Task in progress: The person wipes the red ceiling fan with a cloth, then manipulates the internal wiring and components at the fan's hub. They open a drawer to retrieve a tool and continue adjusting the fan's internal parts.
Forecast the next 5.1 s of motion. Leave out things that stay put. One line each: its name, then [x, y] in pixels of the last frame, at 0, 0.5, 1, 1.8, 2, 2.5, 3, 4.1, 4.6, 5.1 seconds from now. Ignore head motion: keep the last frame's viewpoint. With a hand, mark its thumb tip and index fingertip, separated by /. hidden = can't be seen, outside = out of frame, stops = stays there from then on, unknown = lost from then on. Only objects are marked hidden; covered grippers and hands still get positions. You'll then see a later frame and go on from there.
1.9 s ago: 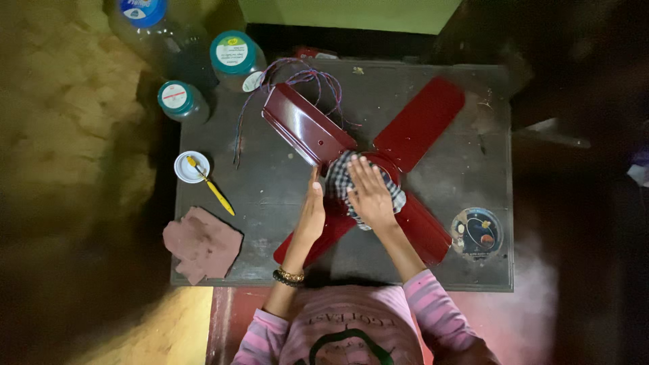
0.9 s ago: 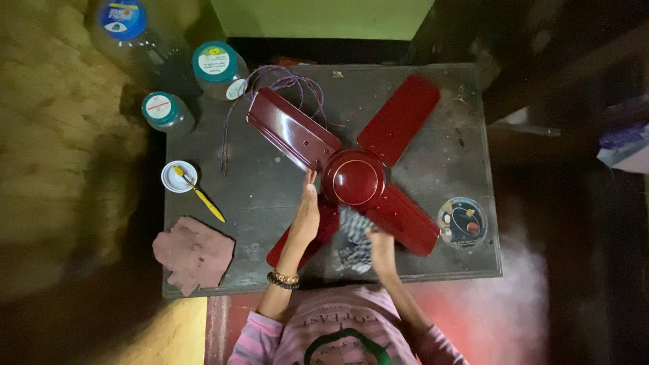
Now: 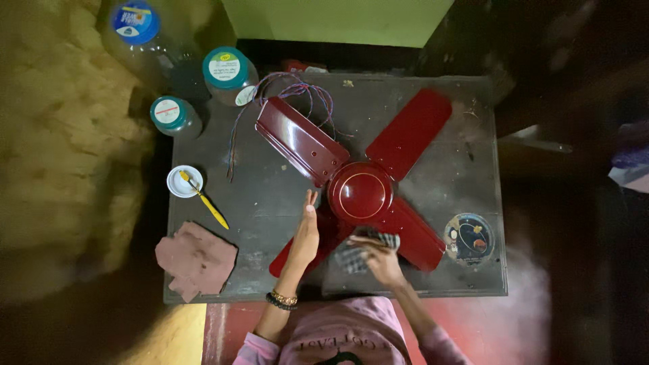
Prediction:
black and white checkered cloth: [363, 252] [379, 199] [350, 258] [249, 256] [215, 255] [192, 264] [191, 253] stops
left hand: [308, 205]/[308, 188] [314, 200]/[315, 184] [305, 207]/[310, 191] [227, 264]/[227, 262] [184, 262]/[177, 255] [159, 275]/[156, 270] [201, 232]/[234, 230] [209, 219]/[238, 188] [244, 215]/[279, 193] [272, 229]/[306, 221]
right hand: [367, 256]/[358, 242] [385, 202]/[389, 182] [365, 255]/[368, 246] [249, 257]/[249, 247] [220, 258]/[220, 242] [226, 265]/[223, 258] [265, 232]/[239, 237] [266, 297]/[249, 278] [252, 254]/[240, 228] [354, 198]/[360, 178]

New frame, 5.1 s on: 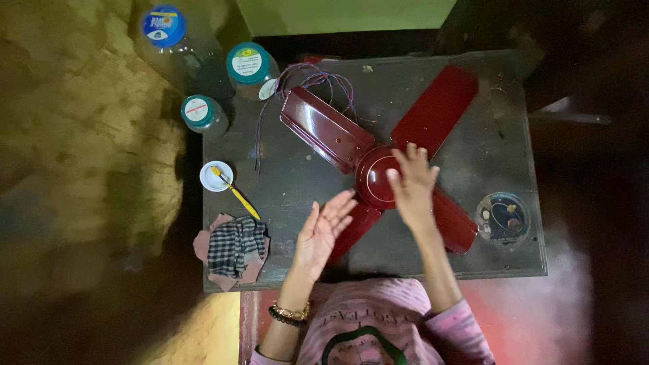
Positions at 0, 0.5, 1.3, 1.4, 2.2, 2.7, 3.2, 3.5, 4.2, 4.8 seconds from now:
red ceiling fan: [387, 177] [387, 177] [384, 174] [383, 175] [384, 173] [398, 144] [387, 178] [381, 184] [377, 199] [372, 200]
left hand: [315, 203]/[346, 194] [330, 197]/[331, 202] [315, 139]/[327, 142] [318, 139]/[330, 146] [339, 145]/[335, 161] [350, 123]/[353, 117] [343, 165]/[344, 155] [348, 172]/[352, 158] [327, 184]/[336, 176] [334, 237]/[344, 227]
right hand: [390, 171]/[395, 150] [428, 195]/[423, 204] [415, 160]/[412, 157] [411, 166]/[410, 160] [401, 182]/[400, 158] [415, 174]/[428, 142] [412, 169]/[413, 159] [413, 172]/[408, 164] [402, 192]/[398, 191] [393, 196]/[392, 194]

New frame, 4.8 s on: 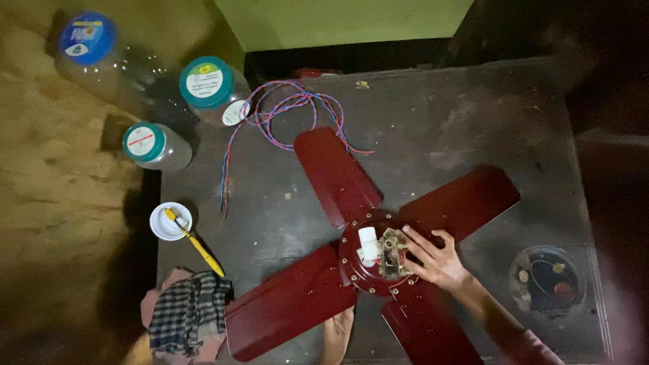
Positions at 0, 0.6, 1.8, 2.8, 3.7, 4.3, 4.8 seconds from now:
red ceiling fan: [378, 255] [378, 251] [399, 239] stops
black and white checkered cloth: [190, 315] [190, 315] [190, 315] [190, 322] [228, 187] [236, 193] [236, 193]
pink cloth: [155, 305] [155, 305] [155, 305] [155, 305] [155, 305] [172, 336] [176, 307]
twisted red and blue wire: [293, 113] [293, 113] [287, 104] [273, 151] [265, 145] [276, 158] [247, 176]
left hand: [330, 304]/[343, 289] [320, 305]/[338, 293] [222, 189]/[210, 177] [253, 276]/[244, 258] [251, 285]/[245, 269] [247, 280]/[249, 274] [210, 303]/[217, 292]
right hand: [405, 258]/[403, 257] [437, 267]/[406, 256] [227, 211]/[216, 183] [155, 328]/[149, 330] [193, 172]/[199, 153] [169, 321]/[173, 306] [200, 285]/[176, 274]

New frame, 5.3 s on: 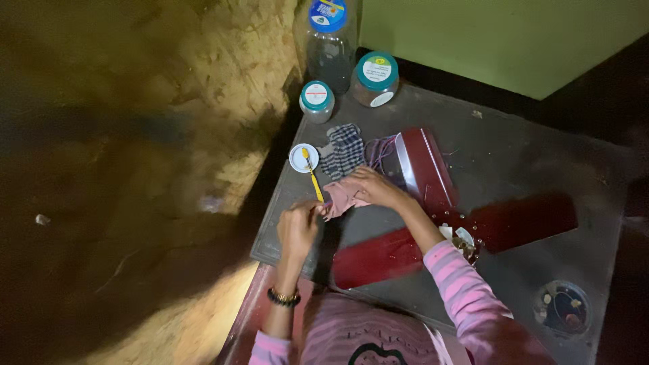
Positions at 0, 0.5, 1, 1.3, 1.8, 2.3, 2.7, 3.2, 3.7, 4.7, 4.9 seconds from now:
pink cloth: [345, 197] [303, 222] outside outside outside outside outside outside outside outside outside
twisted red and blue wire: [379, 157] [281, 249] outside [177, 357] outside outside outside outside outside outside outside
left hand: [318, 206]/[321, 202] [281, 248]/[275, 222] [246, 313]/[230, 281] outside outside outside outside outside outside/[288, 358] outside outside
right hand: [355, 194]/[341, 179] [335, 221]/[313, 197] outside/[222, 363] outside/[264, 357] outside outside outside outside outside outside outside

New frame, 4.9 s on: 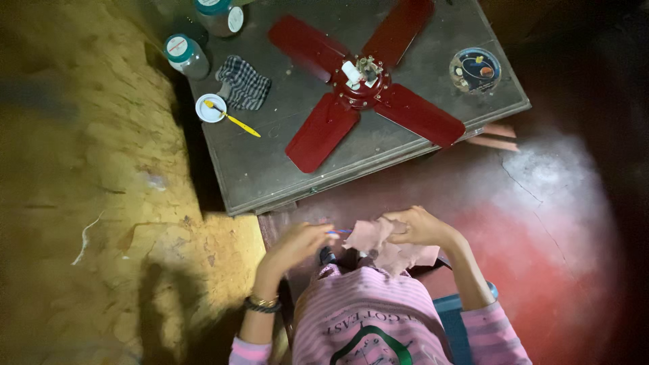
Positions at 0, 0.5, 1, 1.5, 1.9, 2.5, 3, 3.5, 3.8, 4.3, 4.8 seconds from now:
pink cloth: [388, 245] [400, 199] [434, 223] [363, 227] [370, 190] [243, 171] [264, 164] stops
twisted red and blue wire: [342, 232] [343, 209] [331, 221] [325, 215] [299, 215] [299, 233] [303, 210] [344, 206] [342, 200] [365, 219] [355, 203]
left hand: [331, 240]/[329, 236] [309, 228]/[322, 222] [319, 221]/[327, 212] [306, 213]/[311, 219] [303, 229]/[309, 231] [286, 243]/[286, 251] [281, 219]/[292, 217] [321, 221]/[301, 183] [344, 215]/[344, 206] [349, 216]/[350, 195] [339, 223]/[335, 226]
right hand: [389, 241]/[382, 221] [415, 194]/[410, 185] [425, 211]/[421, 203] [367, 230]/[362, 207] [374, 178]/[379, 166] [251, 174]/[248, 157] [322, 218]/[319, 212] [353, 191]/[347, 201] [351, 189]/[347, 198] [358, 202]/[358, 216] [370, 193]/[376, 187]

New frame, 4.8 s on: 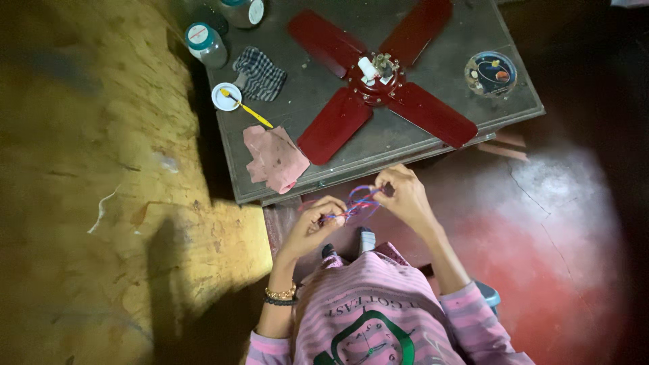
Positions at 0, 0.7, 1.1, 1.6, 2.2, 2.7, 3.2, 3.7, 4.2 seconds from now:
twisted red and blue wire: [360, 201] [352, 206] [357, 205] [362, 184] [340, 206] [341, 216] [350, 214] [370, 175] [335, 205]
left hand: [343, 219]/[339, 221] [327, 199]/[314, 206] [324, 201]/[309, 207] [294, 194]/[284, 204] [316, 195]/[307, 207] [333, 213]/[336, 198] [323, 211]/[329, 207] [288, 199]/[293, 207] [322, 224]/[326, 219]
right hand: [375, 191]/[381, 186] [393, 168]/[394, 166] [430, 159]/[435, 171] [446, 154]/[455, 168] [361, 204]/[363, 190] [353, 197]/[345, 195] [388, 204]/[384, 198] [463, 183]/[463, 180] [328, 181]/[326, 177]

